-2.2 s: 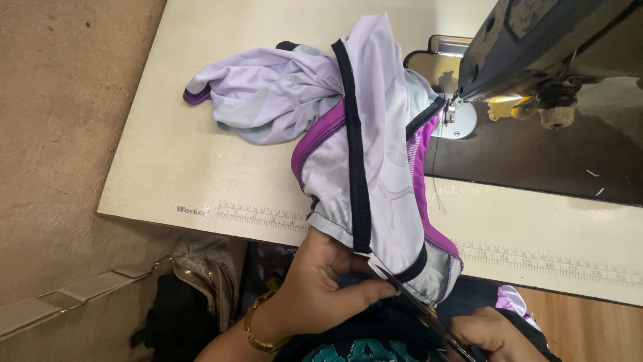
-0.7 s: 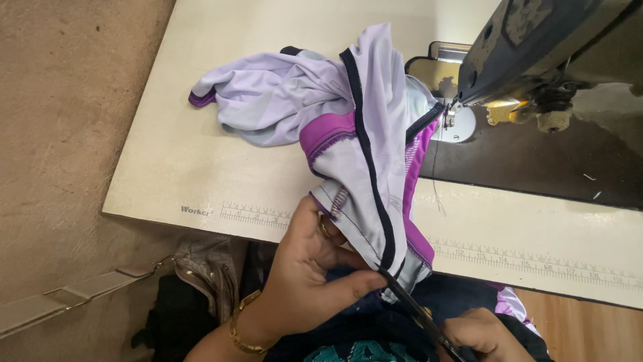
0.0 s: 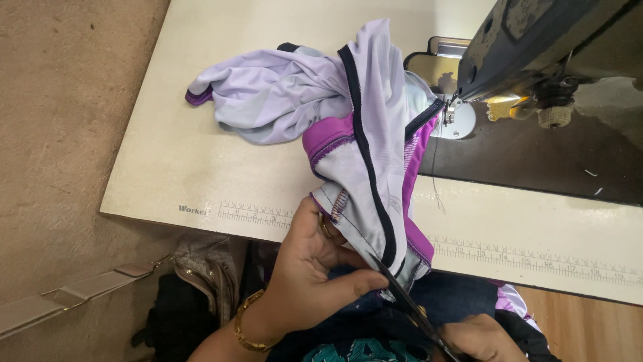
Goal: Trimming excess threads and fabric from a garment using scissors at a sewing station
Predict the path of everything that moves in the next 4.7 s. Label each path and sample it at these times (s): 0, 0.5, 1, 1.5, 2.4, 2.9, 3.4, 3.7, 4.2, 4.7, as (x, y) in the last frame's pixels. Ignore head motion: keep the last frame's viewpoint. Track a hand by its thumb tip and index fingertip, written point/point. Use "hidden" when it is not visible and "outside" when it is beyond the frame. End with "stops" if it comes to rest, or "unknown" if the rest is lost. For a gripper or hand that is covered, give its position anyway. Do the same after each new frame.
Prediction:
lilac jersey with purple and black trim: (347, 141) (351, 140) (337, 135) (331, 139) (335, 135) (333, 134) (334, 137) (333, 140) (337, 141) (339, 140)
black tailor's scissors: (420, 315) (419, 310) (430, 312) (404, 309) (409, 309) (410, 303) (409, 310) (413, 321) (413, 315) (415, 311)
left hand: (383, 280)/(351, 191) (392, 291)/(369, 220) (313, 241)/(310, 186) (353, 263)/(303, 162) (370, 271)/(321, 168) (377, 277)/(324, 172) (345, 271)/(322, 177) (327, 241)/(322, 187) (356, 261)/(351, 216) (372, 279)/(369, 236)
right hand: outside outside (444, 351)/(453, 354) (414, 361)/outside outside (422, 361)/(444, 359) (424, 361)/(437, 361) outside outside outside

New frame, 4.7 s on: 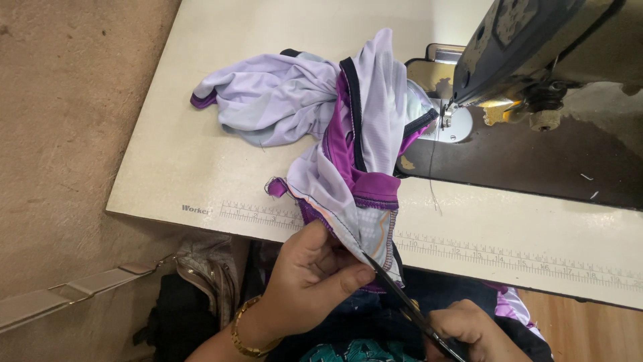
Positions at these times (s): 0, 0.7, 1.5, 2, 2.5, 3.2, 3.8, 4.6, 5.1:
black tailor's scissors: (412, 310) (413, 308) (427, 298) (427, 302) (447, 304) (438, 285) (381, 317) (401, 316) (473, 283)
left hand: (368, 275)/(366, 234) (373, 288)/(369, 245) (378, 260)/(339, 179) (389, 269)/(358, 193) (354, 243)/(347, 194) (318, 271)/(321, 267) (304, 272)/(307, 281) (329, 268)/(339, 269) (285, 319)/(282, 318)
right hand: (421, 361)/outside (426, 361)/(448, 359) (445, 330)/(446, 323) (445, 338)/(454, 335) (449, 323)/(447, 316) (435, 346)/(442, 331) (407, 360)/(441, 350) (422, 359)/(459, 357) (486, 344)/(466, 304)

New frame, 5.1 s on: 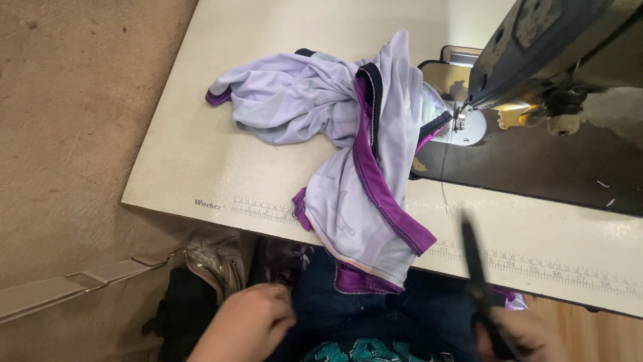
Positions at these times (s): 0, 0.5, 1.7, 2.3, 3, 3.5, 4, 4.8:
lilac jersey with purple and black trim: (360, 143) (360, 143) (326, 87) (321, 124) (294, 136) (304, 132) (313, 114) (333, 104)
black tailor's scissors: (480, 292) (641, 254) outside stops
left hand: (289, 320)/(287, 319) (331, 299)/(318, 238) (369, 173)/(347, 155) (230, 151)/(234, 139) (412, 79)/(411, 73) (426, 165)/(415, 149) (432, 153)/(446, 103) (413, 163)/(399, 141)
right hand: (492, 353)/(472, 312) (601, 291)/(626, 306) (400, 188)/(399, 167) (399, 222)/(381, 210) (422, 187)/(420, 193) (435, 184)/(429, 175) (448, 163)/(450, 157) (469, 151)/(461, 137)

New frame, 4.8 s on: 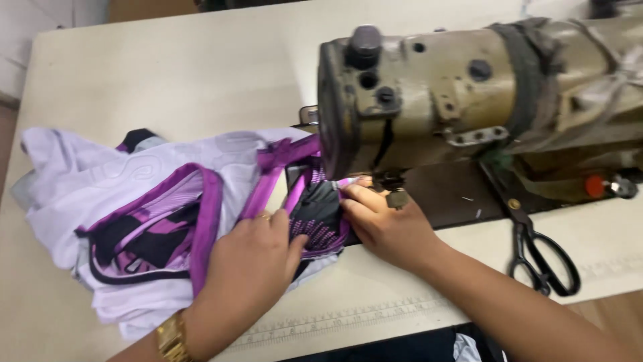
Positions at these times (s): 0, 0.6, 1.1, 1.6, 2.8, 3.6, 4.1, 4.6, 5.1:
lilac jersey with purple and black trim: (191, 221) (189, 228) (193, 228) (197, 220) (199, 205) (196, 204) (192, 205) (186, 203) (192, 204)
left hand: (306, 239)/(285, 222) (297, 265)/(305, 266) (351, 282)/(333, 226) (339, 205)/(322, 169) (343, 204)/(319, 145) (343, 198)/(318, 137) (335, 201)/(317, 154) (350, 247)/(328, 213) (365, 288)/(339, 201)
right hand: (352, 213)/(341, 200) (347, 223)/(337, 215) (352, 243)/(353, 240) (347, 213)/(344, 199) (363, 201)/(369, 184) (350, 190)/(360, 176) (361, 208)/(345, 194) (353, 227)/(346, 219) (367, 229)/(346, 214)

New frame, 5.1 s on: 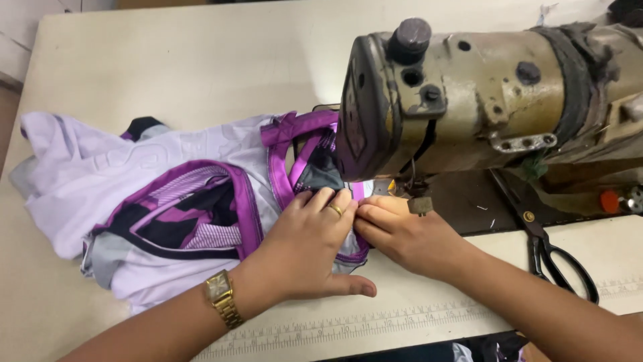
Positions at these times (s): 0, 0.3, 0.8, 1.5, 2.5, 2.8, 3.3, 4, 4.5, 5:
lilac jersey with purple and black trim: (201, 201) (204, 215) (209, 216) (202, 212) (207, 207) (202, 205) (204, 196) (203, 210) stops
left hand: (377, 296)/(351, 205) (371, 291)/(347, 211) (366, 302)/(357, 217) (358, 307)/(349, 225) (359, 301)/(353, 226) (355, 291)/(351, 220) (353, 275)/(350, 208) (361, 291)/(359, 295) (375, 299)/(369, 309) (374, 297)/(368, 302)
right hand: (377, 235)/(357, 219) (372, 243)/(362, 234) (372, 247)/(358, 235) (367, 250)/(358, 244) (372, 247)/(362, 240) (369, 241)/(359, 233) (369, 227)/(358, 224) (370, 245)/(355, 231) (367, 249)/(353, 233) (372, 243)/(353, 227)

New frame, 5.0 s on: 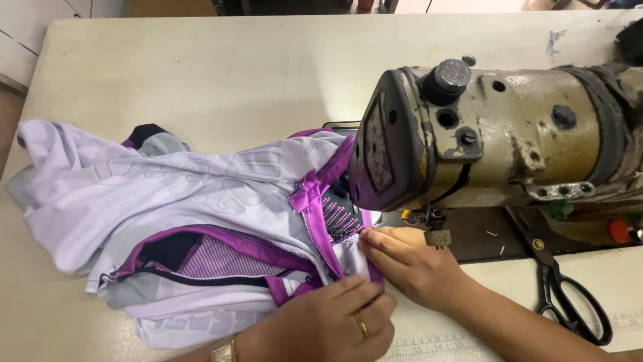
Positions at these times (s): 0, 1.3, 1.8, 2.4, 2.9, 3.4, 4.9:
lilac jersey with purple and black trim: (206, 221) (218, 223) (214, 220) (212, 219) (204, 216) (213, 213) (204, 197)
left hand: (385, 322)/(378, 326) (368, 342)/(367, 243) (368, 332)/(360, 247) (368, 322)/(356, 237) (362, 312)/(348, 232) (354, 219)/(357, 190) (349, 204)/(348, 172)
right hand: (380, 261)/(362, 244) (381, 282)/(370, 259) (382, 279)/(366, 263) (382, 267)/(365, 245) (377, 256)/(359, 239) (382, 260)/(365, 248) (375, 243)/(363, 232)

